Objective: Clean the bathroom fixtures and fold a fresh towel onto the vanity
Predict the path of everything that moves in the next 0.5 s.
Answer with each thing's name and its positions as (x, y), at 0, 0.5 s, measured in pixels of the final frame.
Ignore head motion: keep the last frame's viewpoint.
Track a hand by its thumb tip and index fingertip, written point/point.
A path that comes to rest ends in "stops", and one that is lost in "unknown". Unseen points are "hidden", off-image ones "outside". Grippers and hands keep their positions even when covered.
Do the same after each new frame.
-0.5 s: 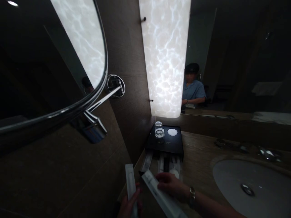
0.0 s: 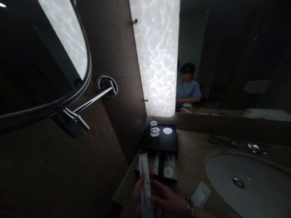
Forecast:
white wrapped amenity packet: (145, 183) (152, 164)
left hand: (146, 172)/(151, 172) (137, 185)/(137, 183)
right hand: (151, 200)/(147, 186) (151, 161)/(151, 159)

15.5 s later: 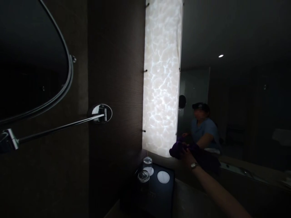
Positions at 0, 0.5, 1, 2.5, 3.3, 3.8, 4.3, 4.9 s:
purple cleaning cloth: hidden hidden hidden (64, 117) outside outside (172, 212) (42, 121)
round chrome swing-arm mirror: (30, 61) (30, 61) (101, 91) (82, 93) (74, 82) (80, 82) (86, 81) (96, 90)

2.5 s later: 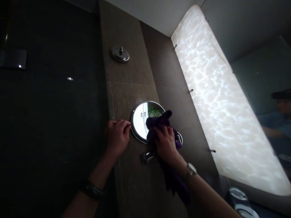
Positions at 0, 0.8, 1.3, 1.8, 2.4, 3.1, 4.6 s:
purple cleaning cloth: (166, 145) outside hidden outside (162, 150) (172, 140) (164, 138)
round chrome swing-arm mirror: (149, 122) (144, 117) (147, 115) (150, 114) (157, 118) (150, 121) (153, 119)
right hand: (153, 135)/(150, 125) outside unknown

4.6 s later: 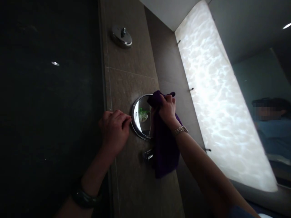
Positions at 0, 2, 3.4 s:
purple cleaning cloth: (165, 136) (148, 150) (158, 163)
left hand: (129, 119)/(129, 121) (115, 112)/(118, 105) (127, 119)/(129, 121)
right hand: (157, 113)/(155, 101) (137, 152)/(133, 123) (144, 122)/(137, 109)

